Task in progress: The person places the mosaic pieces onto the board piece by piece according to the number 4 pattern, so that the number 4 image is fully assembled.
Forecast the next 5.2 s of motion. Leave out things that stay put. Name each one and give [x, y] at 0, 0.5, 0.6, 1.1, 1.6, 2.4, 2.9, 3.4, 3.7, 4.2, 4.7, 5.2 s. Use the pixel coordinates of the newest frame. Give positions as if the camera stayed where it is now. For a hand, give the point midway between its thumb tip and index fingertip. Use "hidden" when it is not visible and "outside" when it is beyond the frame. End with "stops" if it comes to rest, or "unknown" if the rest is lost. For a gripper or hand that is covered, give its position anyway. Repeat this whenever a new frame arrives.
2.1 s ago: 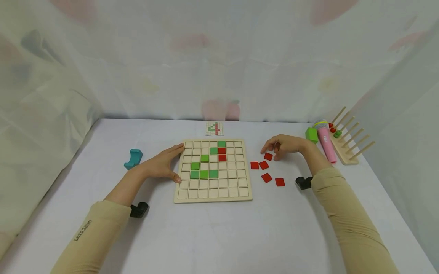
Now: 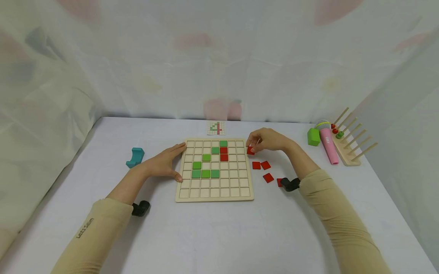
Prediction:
red square mosaic tile: [250, 151] [236, 152] [233, 154] [226, 161] [224, 164] stops
right hand: [246, 149] [231, 151] [227, 152] [220, 158] [218, 161] [219, 163] [219, 163] [220, 163] [227, 157] [245, 156] [252, 163] [251, 166]

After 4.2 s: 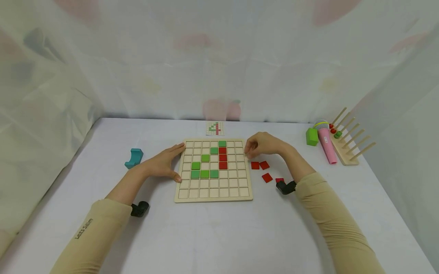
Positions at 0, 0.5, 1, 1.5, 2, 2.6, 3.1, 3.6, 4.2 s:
red square mosaic tile: [255, 165] [255, 165] [255, 165] [254, 165] [254, 163] [252, 158] [243, 158] [234, 163] [225, 171]
right hand: [243, 156] [250, 163] [250, 166] [250, 166] [250, 165] [248, 156] [238, 157] [228, 160] [220, 167]

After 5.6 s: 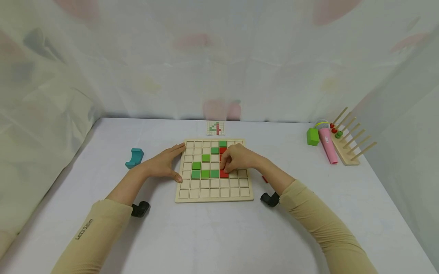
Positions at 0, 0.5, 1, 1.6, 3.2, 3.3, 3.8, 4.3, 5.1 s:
red square mosaic tile: [265, 165] [265, 165] [265, 165] [265, 165] [259, 162] [256, 162] [238, 171] [226, 178] [225, 183]
right hand: [219, 172] [230, 164] [251, 161] [260, 166] [254, 160] [251, 161] [233, 169] [222, 176] [221, 180]

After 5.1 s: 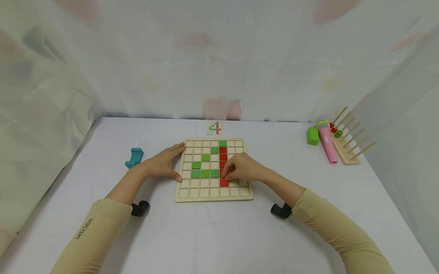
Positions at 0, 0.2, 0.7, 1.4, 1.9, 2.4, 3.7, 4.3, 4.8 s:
red square mosaic tile: [267, 178] [267, 178] [267, 178] [267, 178] [267, 178] [267, 177] [230, 182] [225, 191] [225, 192]
right hand: [220, 180] [220, 180] [226, 175] [253, 170] [262, 179] [263, 179] [226, 180] [220, 188] [220, 190]

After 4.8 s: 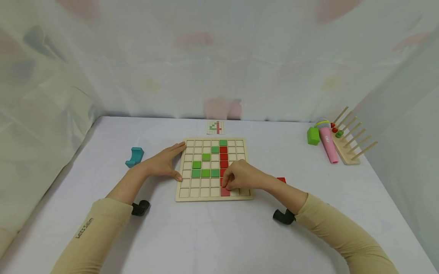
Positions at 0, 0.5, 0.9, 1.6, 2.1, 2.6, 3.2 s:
right hand: [221, 189] [228, 184] [250, 177] [277, 179] [278, 183] [275, 177] unknown

